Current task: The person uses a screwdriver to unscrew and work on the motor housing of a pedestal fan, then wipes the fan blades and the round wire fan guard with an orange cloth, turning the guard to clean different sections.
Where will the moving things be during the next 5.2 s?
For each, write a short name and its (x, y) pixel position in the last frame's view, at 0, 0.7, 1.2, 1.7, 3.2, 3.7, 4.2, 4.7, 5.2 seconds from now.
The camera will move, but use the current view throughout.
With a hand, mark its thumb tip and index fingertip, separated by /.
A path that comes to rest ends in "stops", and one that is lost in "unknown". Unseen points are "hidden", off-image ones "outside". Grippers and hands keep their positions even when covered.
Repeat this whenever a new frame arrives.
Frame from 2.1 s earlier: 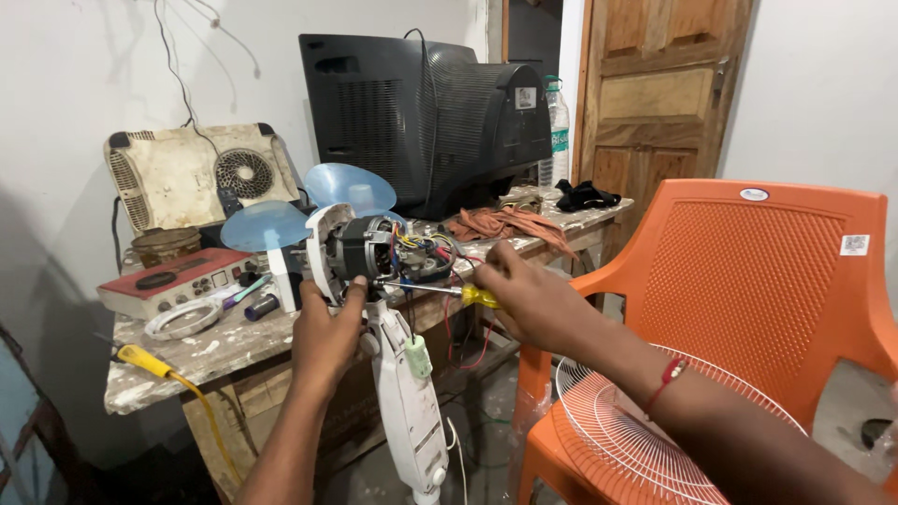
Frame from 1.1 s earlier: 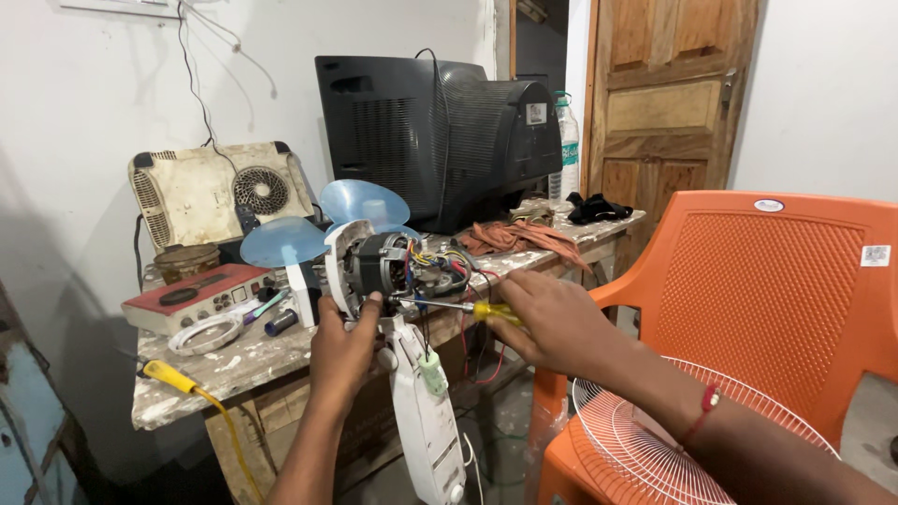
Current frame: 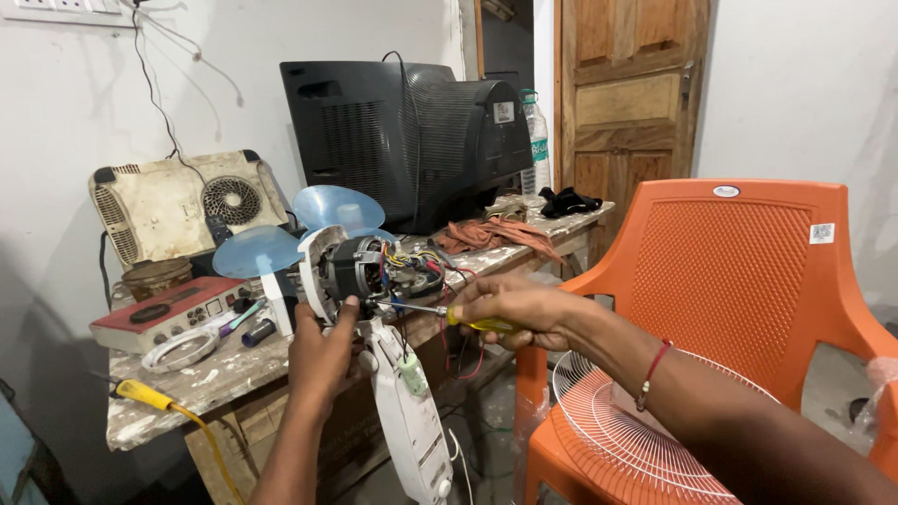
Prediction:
yellow-handled screwdriver: (449, 314) (446, 307) (443, 301) (447, 297) (449, 292) (450, 306) (445, 309) (449, 305) (447, 290)
right hand: (463, 317)/(457, 311) (461, 325)/(466, 299) (447, 312)/(460, 284) (461, 305)/(466, 287) (479, 301)/(479, 274) (470, 322)/(478, 286) (458, 325)/(461, 288) (454, 311)/(465, 291) (463, 297)/(469, 281)

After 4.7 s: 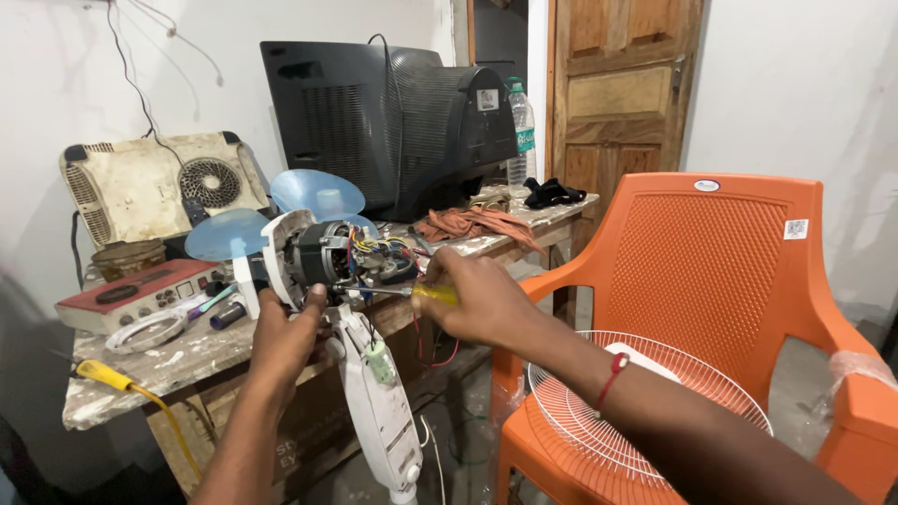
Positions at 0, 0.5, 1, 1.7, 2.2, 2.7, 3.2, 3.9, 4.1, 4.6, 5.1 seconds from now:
yellow-handled screwdriver: (413, 292) (411, 277) (412, 292) (404, 291) (411, 302) (415, 315) (396, 340) (266, 371) (242, 307) (280, 267) (261, 339)
white pedestal fan with exposed motor: (338, 292) (337, 292) (341, 288) (340, 288) (340, 287) (346, 290) (353, 293) (353, 293) (353, 293) (341, 267) (332, 288)
left hand: (321, 287)/(303, 291) (319, 285)/(301, 288) (320, 287)/(307, 286) (322, 284)/(303, 280) (324, 282)/(304, 287) (331, 286)/(310, 287) (307, 320)/(292, 329) (272, 358)/(303, 368) (258, 300)/(287, 316) (321, 258)/(295, 264) (306, 332)/(290, 336)
right hand: (417, 298)/(430, 279) (428, 285)/(434, 269) (436, 315)/(432, 284) (419, 296)/(432, 289) (430, 290)/(425, 324) (429, 312)/(438, 318) (410, 335)/(418, 341) (330, 377)/(334, 364) (361, 257)/(361, 235) (360, 324)/(356, 306) (356, 300)/(361, 306)

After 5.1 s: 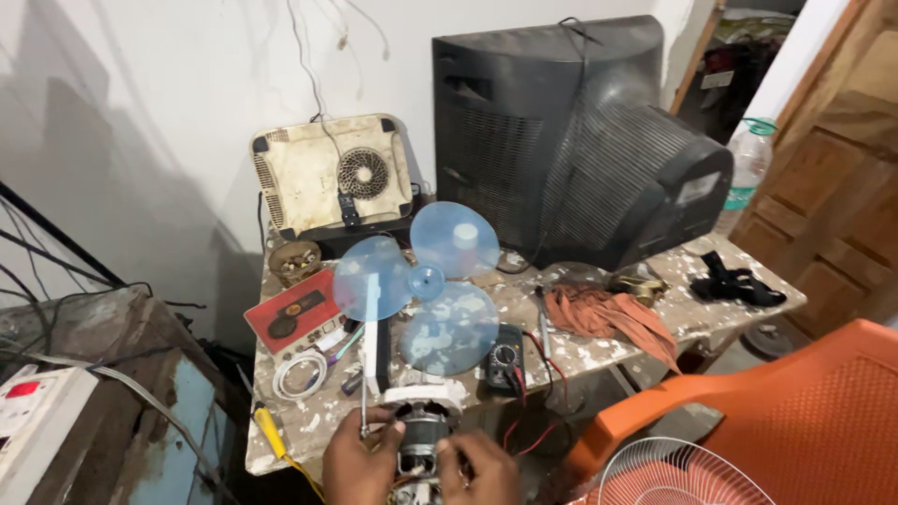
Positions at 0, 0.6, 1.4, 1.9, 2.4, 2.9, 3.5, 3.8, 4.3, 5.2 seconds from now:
yellow-handled screwdriver: (365, 424) (333, 422) (345, 372) (340, 350) (341, 341) (341, 322) (380, 309) (449, 336) (429, 362) (429, 368)
white pedestal fan with exposed motor: (421, 446) (427, 396) stops
blue three-blade fan propeller: (425, 282) (425, 282) (436, 271) (408, 266) (403, 275) (402, 276) (397, 283) stops
flat black and white box device: (376, 344) (376, 344) (376, 344) (370, 328) (372, 312) (378, 306) stops
left hand: (399, 429)/(388, 422) (362, 416)/(355, 422) (374, 372)/(354, 379) (375, 368)/(349, 372) (370, 341)/(366, 349) (351, 319)/(351, 330) (367, 301)/(380, 299) (375, 383)/(356, 390) (416, 415)/(386, 417) (413, 382)/(393, 393)
right hand: (442, 443)/(447, 441) (527, 398)/(513, 415) (508, 278)/(518, 272) (485, 260)/(487, 260) (475, 312)/(481, 299) (439, 327)/(437, 320) (403, 336)/(396, 321) (464, 356)/(454, 359) (437, 386)/(443, 370) (495, 355)/(500, 349)

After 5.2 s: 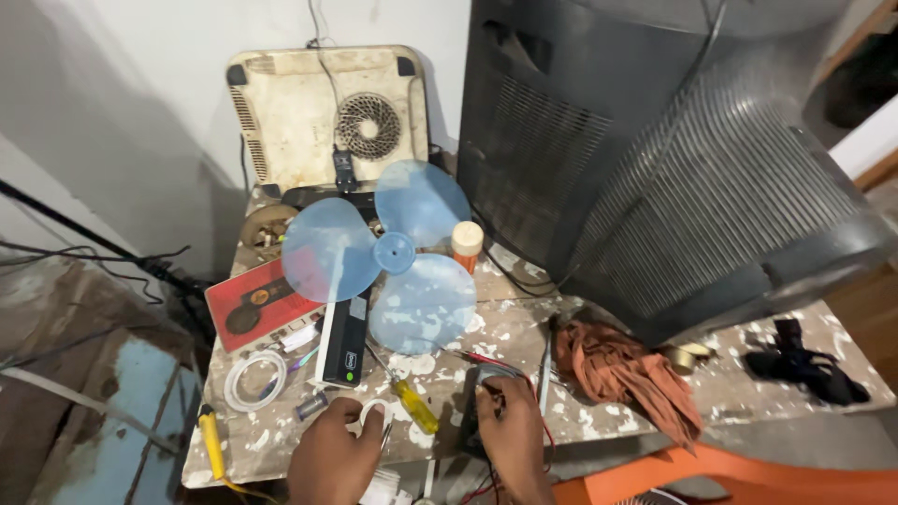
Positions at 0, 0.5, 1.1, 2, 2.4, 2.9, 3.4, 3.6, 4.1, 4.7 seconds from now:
round white wire fan guard: (652, 499) (652, 499) (652, 499) outside outside outside outside outside outside outside
left hand: (379, 411)/(358, 413) (385, 416)/(385, 408) (506, 493)/(493, 465) outside outside outside outside outside outside outside
right hand: (480, 390)/(489, 381) (407, 460)/(408, 467) (509, 500)/(503, 498) outside outside outside outside outside outside outside

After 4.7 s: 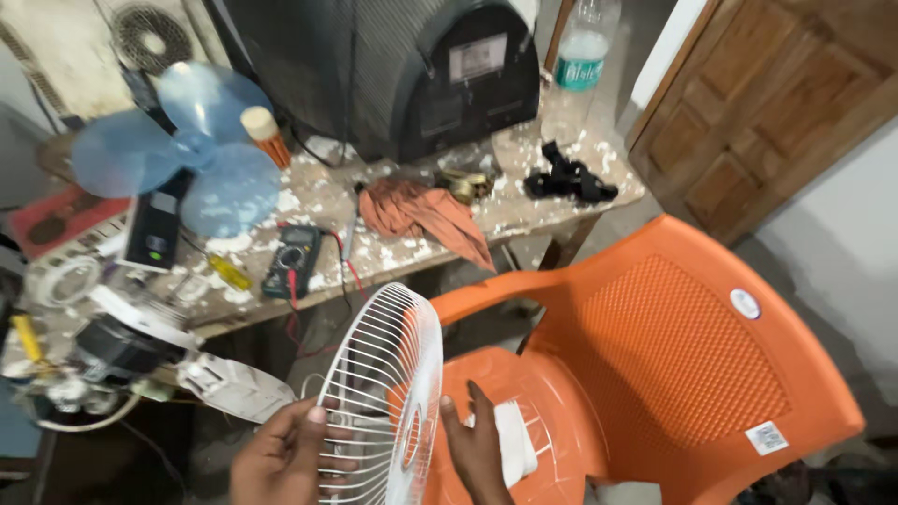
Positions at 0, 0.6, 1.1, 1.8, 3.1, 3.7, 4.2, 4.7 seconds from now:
round white wire fan guard: (386, 407) outside outside (84, 157) outside hidden hidden hidden
orange cloth: (421, 216) (421, 216) (421, 216) (419, 223) outside outside outside outside
left hand: (320, 405)/(335, 406) (52, 282)/(99, 292) (134, 289)/(146, 263) (117, 200)/(136, 189) outside outside outside outside
right hand: (445, 401)/(472, 384) (224, 313)/(253, 296) (304, 287)/(306, 287) (409, 225)/(422, 210) outside/(36, 40) outside outside outside

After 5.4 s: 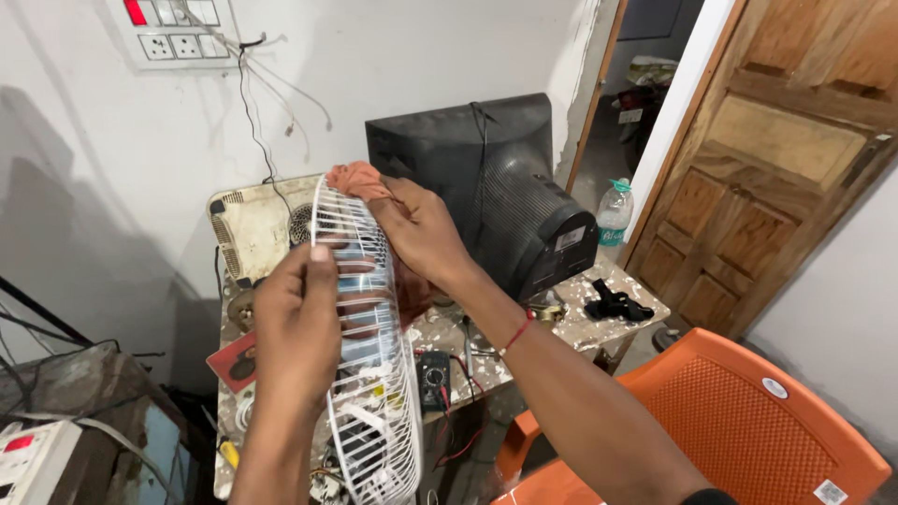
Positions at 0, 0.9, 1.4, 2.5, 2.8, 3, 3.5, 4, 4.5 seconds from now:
round white wire fan guard: (368, 337) (365, 373) (353, 356) (299, 275) (301, 284) (293, 291) (262, 301) (272, 330) (296, 320)
orange cloth: (362, 185) (349, 191) (410, 246) (342, 361) (396, 290) (400, 288) (419, 333) (426, 359) (460, 337)
left hand: (323, 249)/(359, 261) (311, 288)/(346, 289) (278, 310)/(316, 302) (208, 216)/(256, 217) (191, 242)/(222, 239) (182, 255)/(211, 244) (114, 294)/(160, 286) (83, 356)/(126, 340) (76, 395)/(125, 397)
right hand: (367, 196)/(357, 193) (344, 202)/(350, 183) (383, 180)/(399, 185) (354, 384)/(363, 345) (400, 309)/(407, 298) (397, 290)/(402, 288) (411, 299)/(400, 303) (414, 303)/(394, 309) (456, 268)/(452, 270)

